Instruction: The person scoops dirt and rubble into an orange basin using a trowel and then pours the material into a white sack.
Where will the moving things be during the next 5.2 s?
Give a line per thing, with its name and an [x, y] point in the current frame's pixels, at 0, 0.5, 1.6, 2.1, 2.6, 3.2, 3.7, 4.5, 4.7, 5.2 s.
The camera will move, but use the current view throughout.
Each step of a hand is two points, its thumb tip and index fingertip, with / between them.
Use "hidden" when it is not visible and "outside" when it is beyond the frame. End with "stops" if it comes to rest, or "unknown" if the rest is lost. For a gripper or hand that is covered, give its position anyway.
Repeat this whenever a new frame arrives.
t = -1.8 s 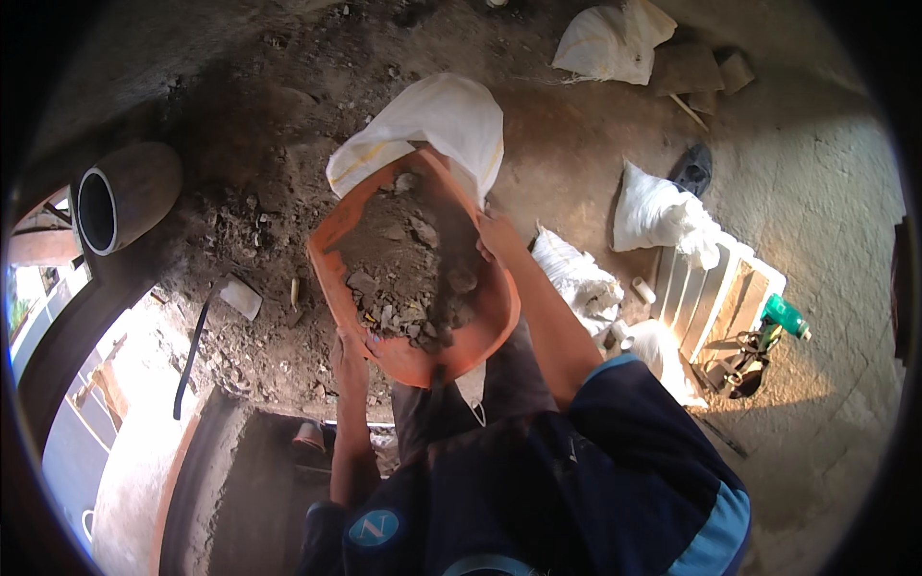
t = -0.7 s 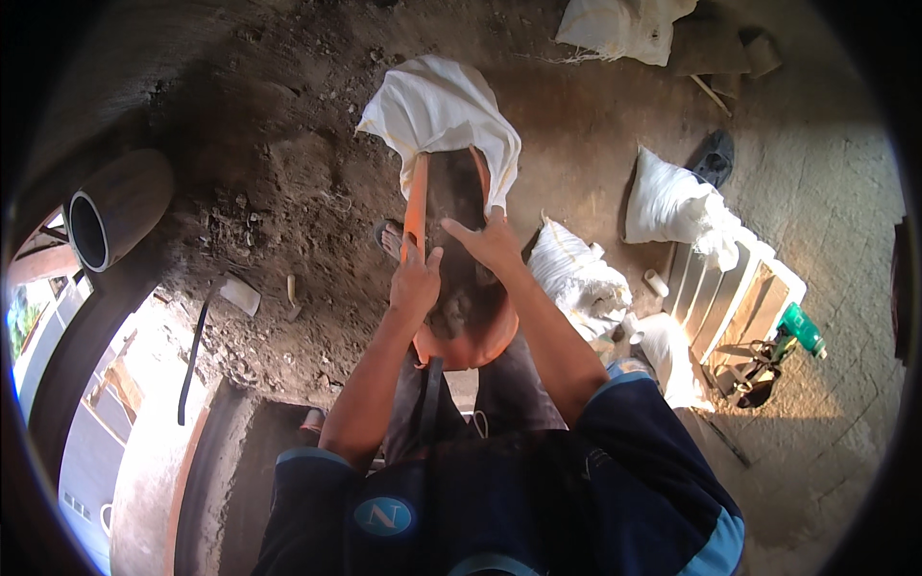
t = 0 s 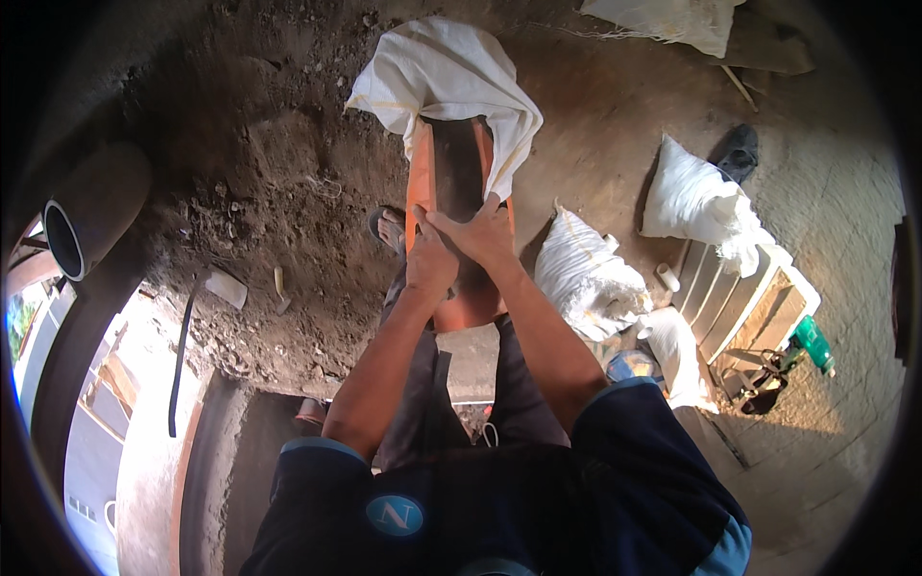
orange plastic basin: [457, 216] [454, 214] [461, 212] [466, 215] [466, 220] [470, 263] [470, 253] [478, 275] [480, 267] [491, 225]
white woven sack: [447, 84] [442, 81] [437, 79] [444, 80] [445, 87] [446, 119] [442, 125] [436, 105] [441, 91] [418, 41]
left hand: [450, 243]/[414, 210] [461, 252]/[423, 217] [415, 127]/[413, 128] [412, 121]/[395, 116] [435, 141]/[403, 125] [441, 228]/[420, 207] [424, 227]/[399, 222] [355, 191]/[350, 196] [346, 168]/[343, 179] [311, 107]/[307, 135]
right hand: [432, 219]/[495, 203] [439, 218]/[494, 201] [461, 233]/[497, 213] [463, 235]/[500, 216] [461, 232]/[499, 214] [458, 230]/[499, 211] [503, 212]/[513, 218] [556, 180]/[558, 202] [573, 180]/[576, 201] [602, 136]/[601, 146]

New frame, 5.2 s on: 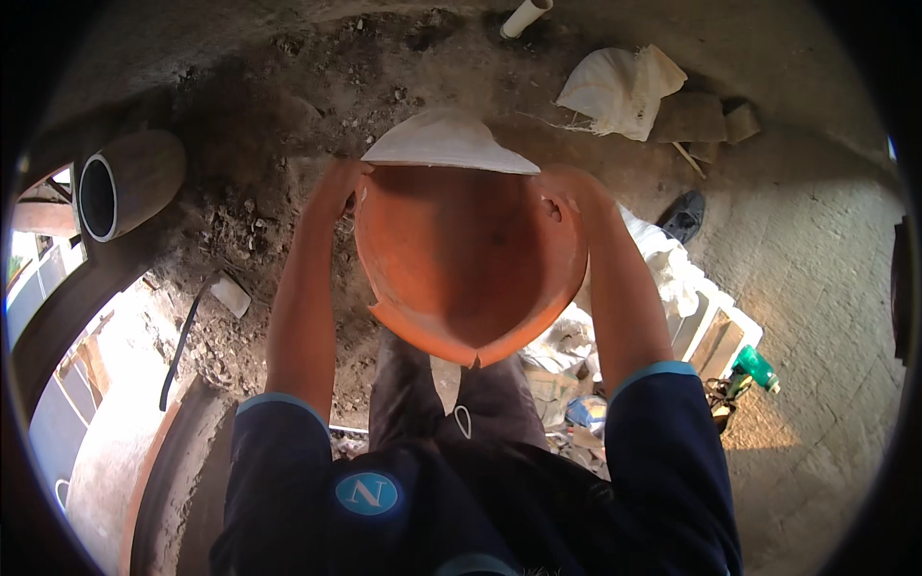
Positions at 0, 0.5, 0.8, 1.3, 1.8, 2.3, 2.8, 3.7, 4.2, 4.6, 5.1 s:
orange plastic basin: [470, 256] [444, 284] [442, 315] [389, 365] [373, 264] [367, 296] [281, 373] [279, 405] [298, 397] [296, 370] [279, 361]
white woven sack: [447, 144] [447, 164] [452, 148] [452, 148] [452, 148] [452, 148] [452, 148] [452, 148] [452, 148] [452, 148] hidden
left hand: [364, 161]/[360, 179] [360, 190]/[353, 182] [363, 265]/[355, 258] [301, 329]/[306, 326] [259, 392]/[307, 355] [370, 375]/[377, 359] [317, 420]/[317, 416] [306, 442]/[310, 437] [325, 437]/[325, 437] [315, 422]/[313, 422] [301, 404]/[301, 403]
right hand: [548, 203]/[547, 210] [525, 228]/[522, 243] [527, 265]/[525, 280] [479, 333]/[483, 340] [488, 258]/[487, 272] [468, 240]/[467, 256] [386, 214]/[398, 215] [325, 385]/[327, 366] [284, 300]/[281, 291] [289, 297]/[286, 291] [186, 340]/[184, 330]

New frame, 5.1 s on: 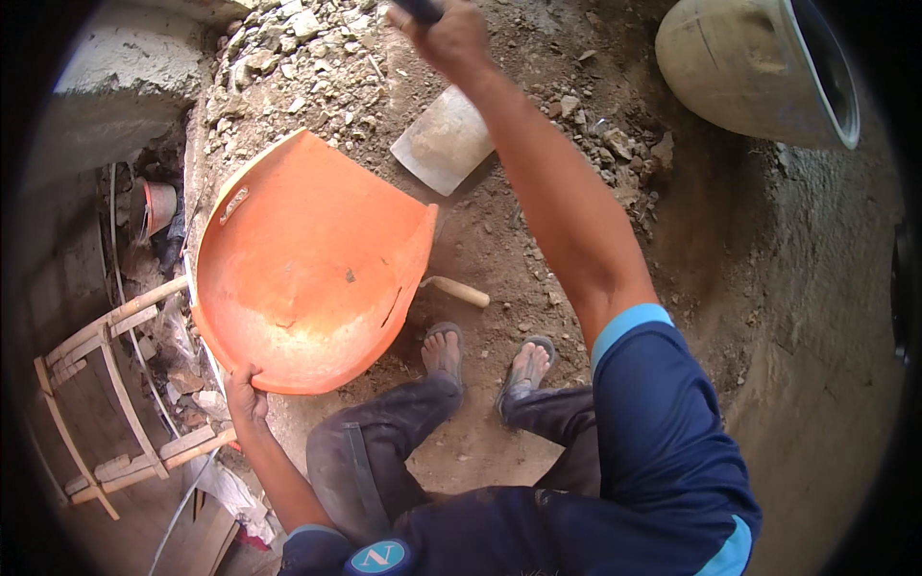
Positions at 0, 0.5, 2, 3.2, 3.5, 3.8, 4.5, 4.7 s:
orange plastic basin: [313, 266] [319, 246] [380, 187] [407, 181] stops
wooden-handled trowel: [452, 288] [452, 288] [706, 178] [626, 201] [499, 215] [670, 136] [639, 152] [623, 120]
black-handled hoe: [449, 122] [424, 92] [488, 59] stops
left hand: [253, 366]/[249, 348] [252, 334]/[251, 328] [258, 197]/[257, 204] [311, 154]/[307, 150] [313, 159]/[312, 153] [309, 165]/[308, 159] [309, 174]/[307, 165] [315, 170]/[313, 159]
right hand: [389, 24]/[413, 19] outside [696, 204]/[704, 200] [627, 235]/[630, 223] [542, 260]/[540, 246] [660, 172]/[668, 165] [649, 203]/[652, 189] [629, 157]/[634, 145]

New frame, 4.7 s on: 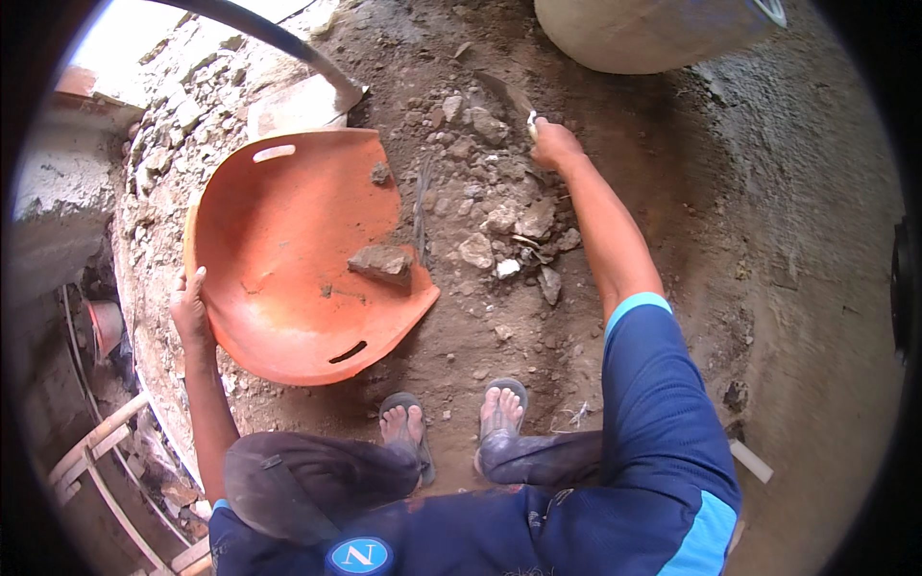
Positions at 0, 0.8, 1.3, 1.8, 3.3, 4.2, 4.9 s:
wooden-handled trowel: [516, 105] [475, 91] [428, 165] [408, 182] [348, 267] [467, 178] [610, 252]
left hand: [200, 269]/[199, 258] [195, 275]/[196, 269] [199, 270]/[200, 265] [200, 260]/[200, 254] [212, 240]/[212, 232] [212, 244]/[213, 235] [208, 253]/[208, 243]
right hand: [541, 146]/[542, 131] [510, 136]/[510, 124] [490, 193]/[482, 182] [438, 223]/[441, 212] [389, 333]/[394, 315] [497, 218]/[495, 203] [572, 294]/[584, 286]

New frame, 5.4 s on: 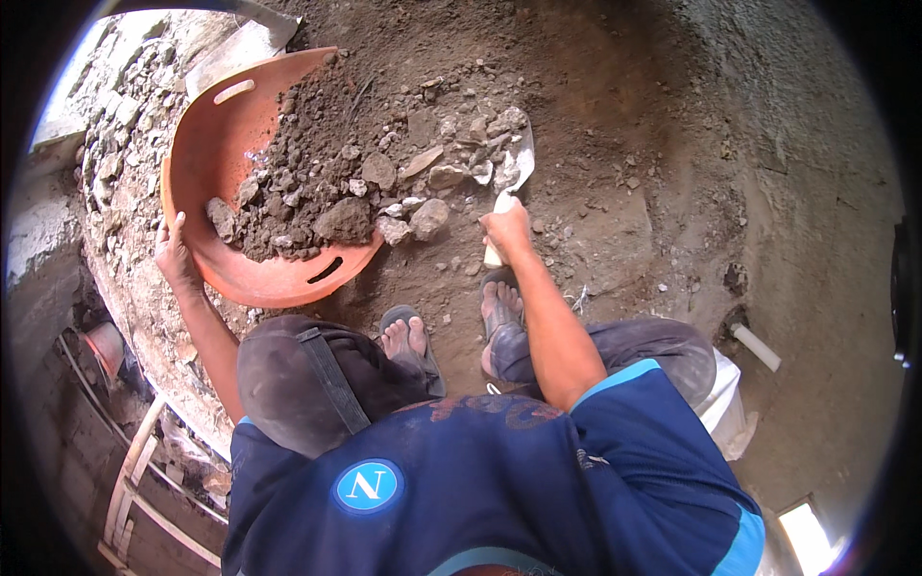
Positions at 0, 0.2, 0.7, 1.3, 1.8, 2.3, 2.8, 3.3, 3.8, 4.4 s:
orange plastic basin: [268, 180] [267, 182] [260, 183] [267, 205] [269, 201] [275, 192] [276, 184] [270, 186] [274, 200] [275, 196]
wooden-handled trowel: [517, 170] [497, 172] [313, 191] [453, 270] [430, 206] [485, 62] [446, 144] [229, 188] [458, 255] [440, 112]
left hand: [179, 215]/[177, 207] [179, 219]/[177, 209] [180, 215]/[177, 206] [181, 221]/[178, 216] [185, 217]/[182, 212] [183, 233]/[181, 227] [182, 225]/[182, 219] [179, 233]/[176, 227] [179, 240]/[178, 237] [177, 244]/[178, 238]
right hand: [486, 219]/[496, 210] [479, 229]/[490, 212] [349, 244]/[357, 224] [509, 274]/[509, 264] [476, 179]/[485, 166] [492, 117]/[504, 108] [441, 198]/[450, 186] [285, 235]/[287, 219] [509, 251]/[512, 245] [525, 117]/[514, 104]

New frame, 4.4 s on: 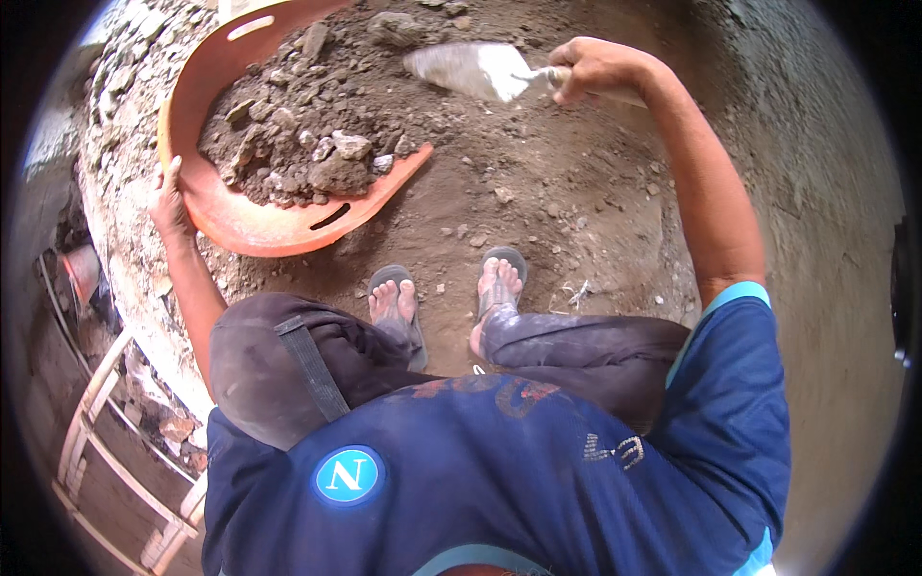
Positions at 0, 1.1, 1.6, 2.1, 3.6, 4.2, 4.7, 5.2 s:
wooden-handled trowel: [483, 72] [485, 44] [356, 90] outside [517, 178] [420, 163] [407, 126] [415, 90]
left hand: [172, 164]/[174, 158] [177, 160]/[177, 154] [177, 159]/[176, 153] [182, 156]/[182, 151] [160, 155]/[160, 150] [167, 148]/[169, 143] [176, 143]/[173, 136] [177, 144]/[176, 139]
right hand: [568, 97]/[558, 82] [477, 89]/[488, 75] [401, 152]/[405, 132] [448, 47]/[455, 31] [463, 214]/[485, 211] [372, 210]/[402, 202] [381, 190]/[401, 172] [396, 159]/[416, 139]

